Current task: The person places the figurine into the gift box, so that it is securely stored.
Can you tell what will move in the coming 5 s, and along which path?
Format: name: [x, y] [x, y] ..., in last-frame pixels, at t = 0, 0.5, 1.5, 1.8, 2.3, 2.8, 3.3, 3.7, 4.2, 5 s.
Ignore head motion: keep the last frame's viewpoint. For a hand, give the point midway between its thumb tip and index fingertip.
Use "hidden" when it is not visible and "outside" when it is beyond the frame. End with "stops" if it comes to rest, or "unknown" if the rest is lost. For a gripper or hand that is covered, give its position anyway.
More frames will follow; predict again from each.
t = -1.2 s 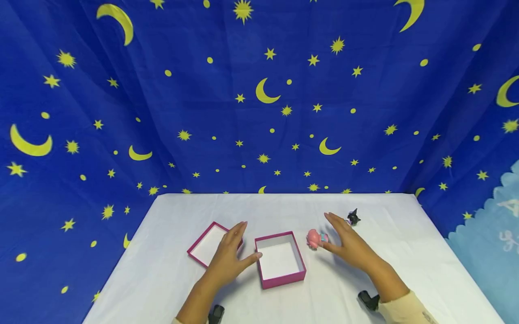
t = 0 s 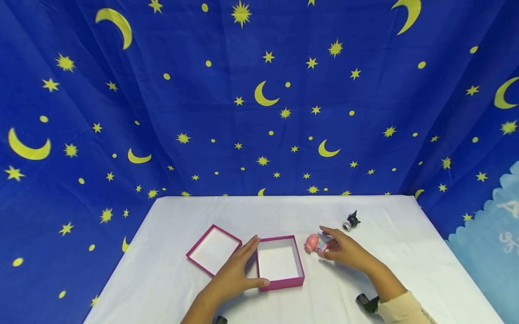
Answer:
pink bunny figurine: [314, 244] [314, 245] [313, 247] [315, 246] [319, 243] [320, 244] [317, 241] [314, 241] [305, 242] [291, 248]
right hand: [319, 241] [317, 247] [316, 249] [318, 248] [319, 244] [317, 242] [315, 239] [310, 239] [302, 241] [287, 248]

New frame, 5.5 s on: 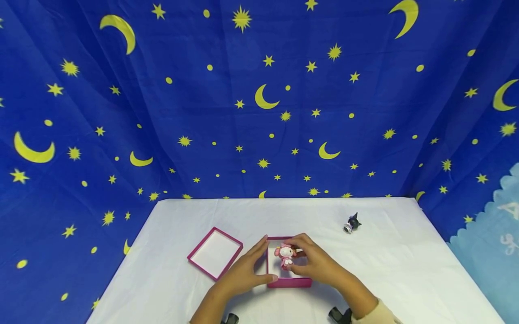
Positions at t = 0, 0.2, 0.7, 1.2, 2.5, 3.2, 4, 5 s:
right hand: [282, 256] [281, 257] [278, 262] [277, 261] [277, 250] [292, 238] [321, 222] [348, 213]

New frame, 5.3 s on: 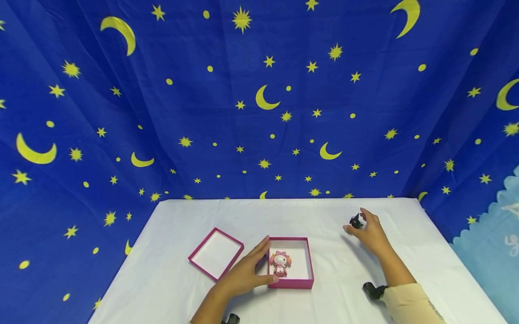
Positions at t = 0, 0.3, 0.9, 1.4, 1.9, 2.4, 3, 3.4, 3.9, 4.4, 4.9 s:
black-eared figurine: [355, 222] [356, 223] [355, 223] [354, 223] [354, 223] [353, 224] [349, 225] [343, 228] [336, 234] [328, 238] [317, 243]
right hand: [353, 217] [353, 220] [353, 225] [353, 224] [352, 224] [349, 226] [345, 222] [342, 225] [332, 231] [323, 238] [312, 242]

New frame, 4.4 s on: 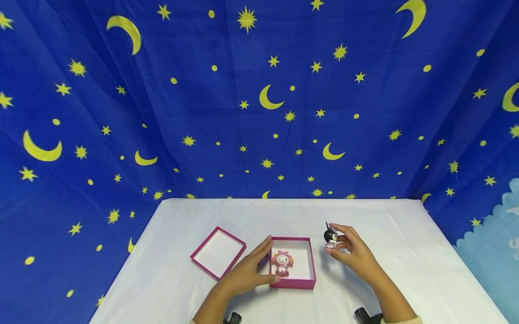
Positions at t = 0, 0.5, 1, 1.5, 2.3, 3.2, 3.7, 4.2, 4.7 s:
black-eared figurine: [331, 238] [320, 243] [310, 248] [305, 252] [301, 258] [300, 262] stops
right hand: [326, 238] [314, 242] [304, 247] [300, 252] [297, 258] [295, 265] [292, 262] [299, 255] [303, 257]

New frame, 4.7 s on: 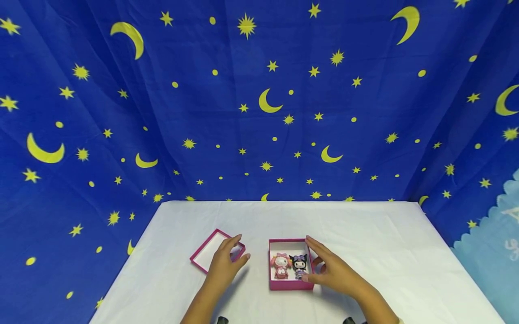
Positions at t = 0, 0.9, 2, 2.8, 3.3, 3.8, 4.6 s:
magenta gift box lid: [217, 254] [218, 252] [214, 246] [220, 240] [226, 242] [235, 243] [251, 246]
left hand: [243, 245] [236, 255] [227, 249] [217, 236] [217, 231] [213, 229] [228, 233]

